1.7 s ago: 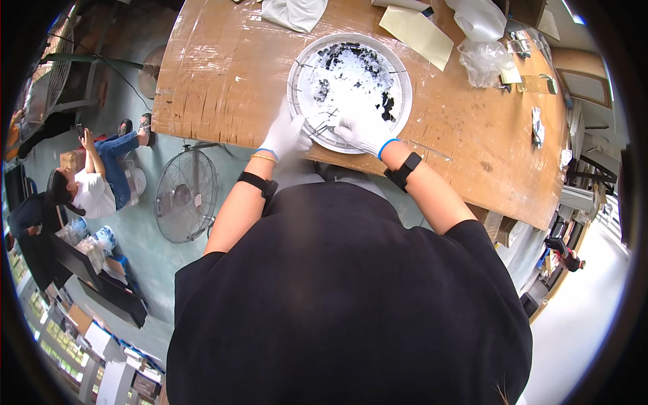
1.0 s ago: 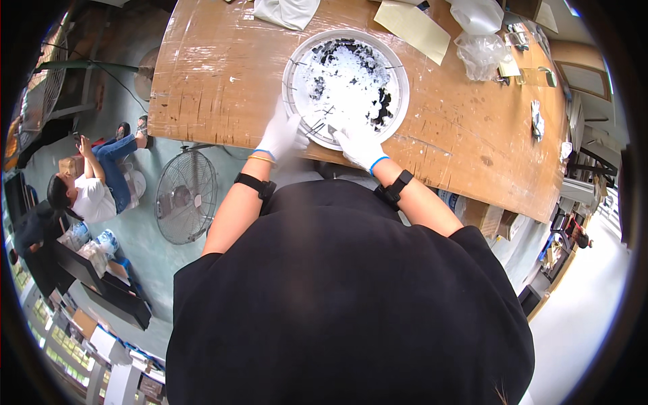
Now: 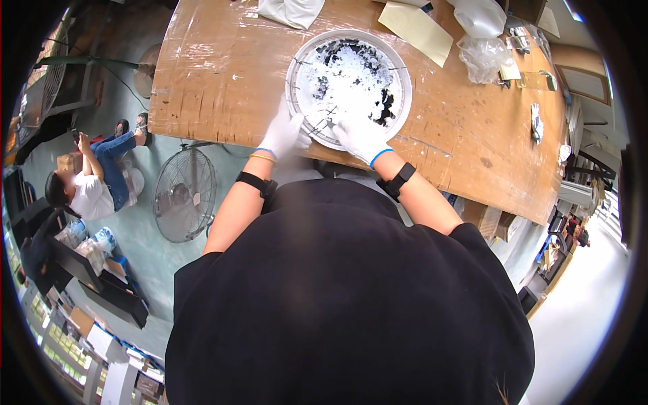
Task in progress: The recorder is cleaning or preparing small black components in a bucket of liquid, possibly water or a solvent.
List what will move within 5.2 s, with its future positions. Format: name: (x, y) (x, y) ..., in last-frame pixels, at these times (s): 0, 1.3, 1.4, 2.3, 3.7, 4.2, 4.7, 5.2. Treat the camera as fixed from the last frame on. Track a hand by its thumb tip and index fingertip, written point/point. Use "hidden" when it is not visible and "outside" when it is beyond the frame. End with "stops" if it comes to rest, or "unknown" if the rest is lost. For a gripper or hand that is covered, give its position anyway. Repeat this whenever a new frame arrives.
round white basin with black residue: (348, 89) (348, 90) (347, 90) (350, 90) (350, 92) (356, 90) (345, 86) (326, 88)
small metal scraper: (333, 125) (331, 109) (332, 109) (325, 84) (340, 77) (347, 69) (339, 70) (325, 79)
left hand: (300, 116)/(293, 94) (298, 114)/(285, 90) (297, 114)/(284, 91) (301, 114)/(291, 94) (303, 117)/(288, 96) (309, 111)/(293, 89) (299, 106)/(291, 87) (289, 115)/(280, 99)
right hand: (334, 128)/(341, 128) (336, 112)/(342, 114) (337, 112)/(343, 112) (328, 86)/(332, 93) (346, 83)/(346, 80) (347, 72)/(352, 77) (344, 76)/(347, 75) (332, 84)/(337, 81)

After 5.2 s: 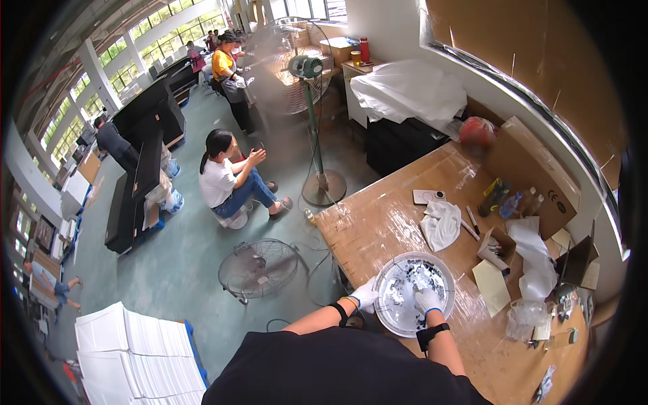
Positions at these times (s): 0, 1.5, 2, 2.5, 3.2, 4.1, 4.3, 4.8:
small metal scraper: (417, 290) (412, 288) (409, 285) (407, 289) (402, 283) (396, 281) (394, 275) (392, 281)
left hand: (383, 293)/(385, 281) (376, 281)/(374, 279) (372, 290)/(372, 281) (378, 300)/(375, 284) (376, 285)/(376, 271) (374, 290)/(375, 276) stops
right hand: (419, 295)/(422, 297) (412, 293)/(415, 295) (409, 288)/(412, 293) (407, 291)/(411, 295) (402, 286)/(404, 294) (395, 282)/(394, 289) (394, 278)/(393, 285) (394, 284)/(393, 289)

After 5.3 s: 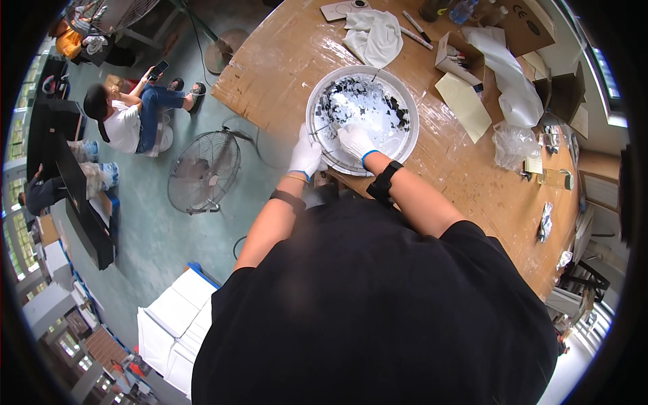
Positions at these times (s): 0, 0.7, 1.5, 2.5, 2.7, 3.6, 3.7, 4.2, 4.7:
small metal scraper: (337, 128) (337, 116) (353, 124) (353, 118) (356, 125) (352, 110) (349, 112) (365, 113) (364, 123)
left hand: (320, 141)/(311, 122) (316, 138)/(311, 120) (320, 139)/(316, 122) (320, 136)/(317, 126) (321, 139)/(318, 132) (313, 130)/(301, 127) (311, 120)/(302, 117) (313, 108)/(307, 111) (309, 129)/(305, 127)
right hand: (342, 128)/(343, 137) (339, 119)/(342, 124) (355, 125)/(359, 128) (357, 123)/(364, 125) (360, 127)/(365, 129) (351, 110)/(362, 117) (351, 112)/(362, 117) (370, 115)/(376, 119) (366, 123)/(374, 128)

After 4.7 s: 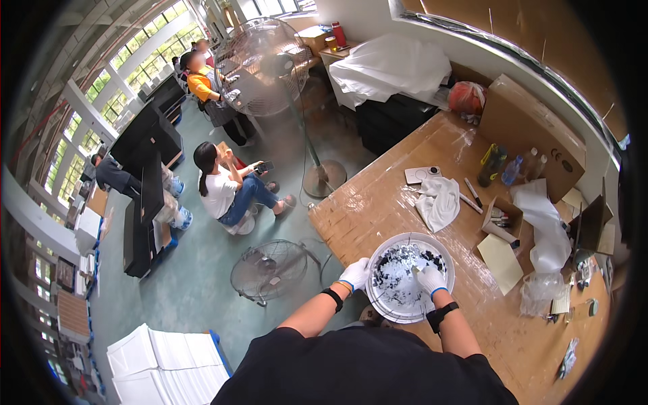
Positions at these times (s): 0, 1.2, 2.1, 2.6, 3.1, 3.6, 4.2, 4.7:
round white basin with black residue: (409, 277) (416, 279) (416, 277) (415, 278) (415, 278) (414, 277) (420, 269) (425, 269)
small metal scraper: (415, 270) (425, 257) (428, 253) (426, 254) (428, 249) (416, 255) (401, 286) (404, 292)
left hand: (371, 265)/(369, 264) (376, 278)/(376, 260) (376, 278)/(381, 260) (375, 279)/(380, 263) (376, 279)/(380, 262) (377, 277)/(380, 260) (388, 286)/(384, 273) (385, 269)/(384, 257)
right hand: (416, 270)/(423, 276) (426, 260)/(427, 268) (428, 255)/(432, 263) (432, 257)/(431, 262) (433, 252)/(434, 257) (421, 259)/(425, 262) (405, 290)/(406, 296) (407, 294)/(407, 301)

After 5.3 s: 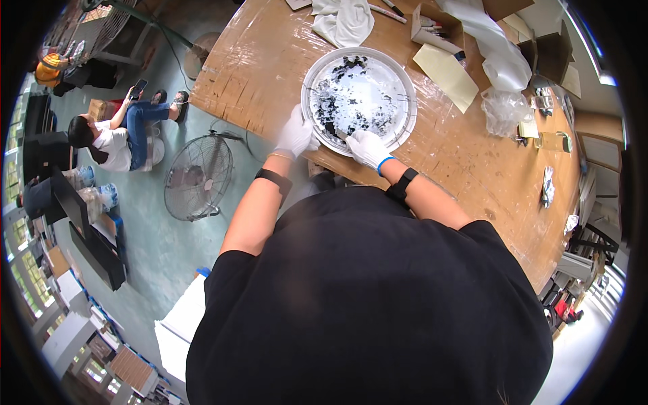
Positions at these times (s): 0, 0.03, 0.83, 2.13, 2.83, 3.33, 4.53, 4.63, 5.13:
small metal scraper: (343, 136) (344, 136) (338, 122) (348, 138) (347, 137) (333, 127) (338, 119) (337, 118) (333, 112)
left hand: (310, 119)/(307, 104) (310, 119)/(307, 105) (314, 116)/(307, 106) (304, 122)/(293, 113) (304, 121)/(301, 107) (306, 121)/(304, 107) (309, 123)/(305, 110) (310, 123)/(306, 111) (308, 121)/(304, 106)
right hand: (349, 138)/(352, 145) (348, 139)/(351, 146) (340, 120)/(342, 116) (361, 142)/(362, 151) (354, 140)/(358, 146) (339, 130)/(343, 137) (341, 123)/(347, 129) (340, 123)/(346, 130) (336, 114)/(341, 122)

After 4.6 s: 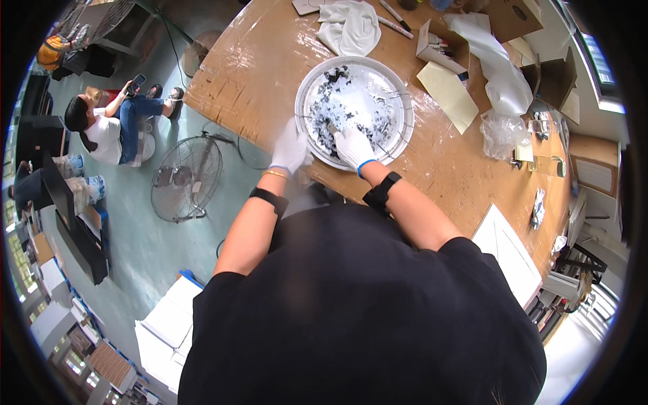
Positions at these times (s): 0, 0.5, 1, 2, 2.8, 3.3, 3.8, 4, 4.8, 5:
small metal scraper: (333, 129) (329, 122) (332, 117) (368, 112) (380, 102) (364, 110) (356, 90) (347, 79) (322, 87) (340, 80)
left hand: (306, 132)/(302, 119) (304, 129)/(300, 114) (305, 129)/(303, 115) (298, 130)/(295, 117) (303, 129)/(301, 119) (286, 116)/(276, 114) (298, 96)/(287, 89) (299, 98)/(294, 89) (306, 95)/(303, 88) (304, 95)/(302, 87)
right hand: (337, 134)/(342, 141) (333, 124)/(337, 133) (335, 125)/(340, 130) (365, 112)/(371, 125) (384, 103)/(383, 100) (372, 115)/(373, 116) (360, 96)/(362, 99) (353, 82)/(357, 85) (327, 87)/(334, 90) (340, 80)/(347, 83)

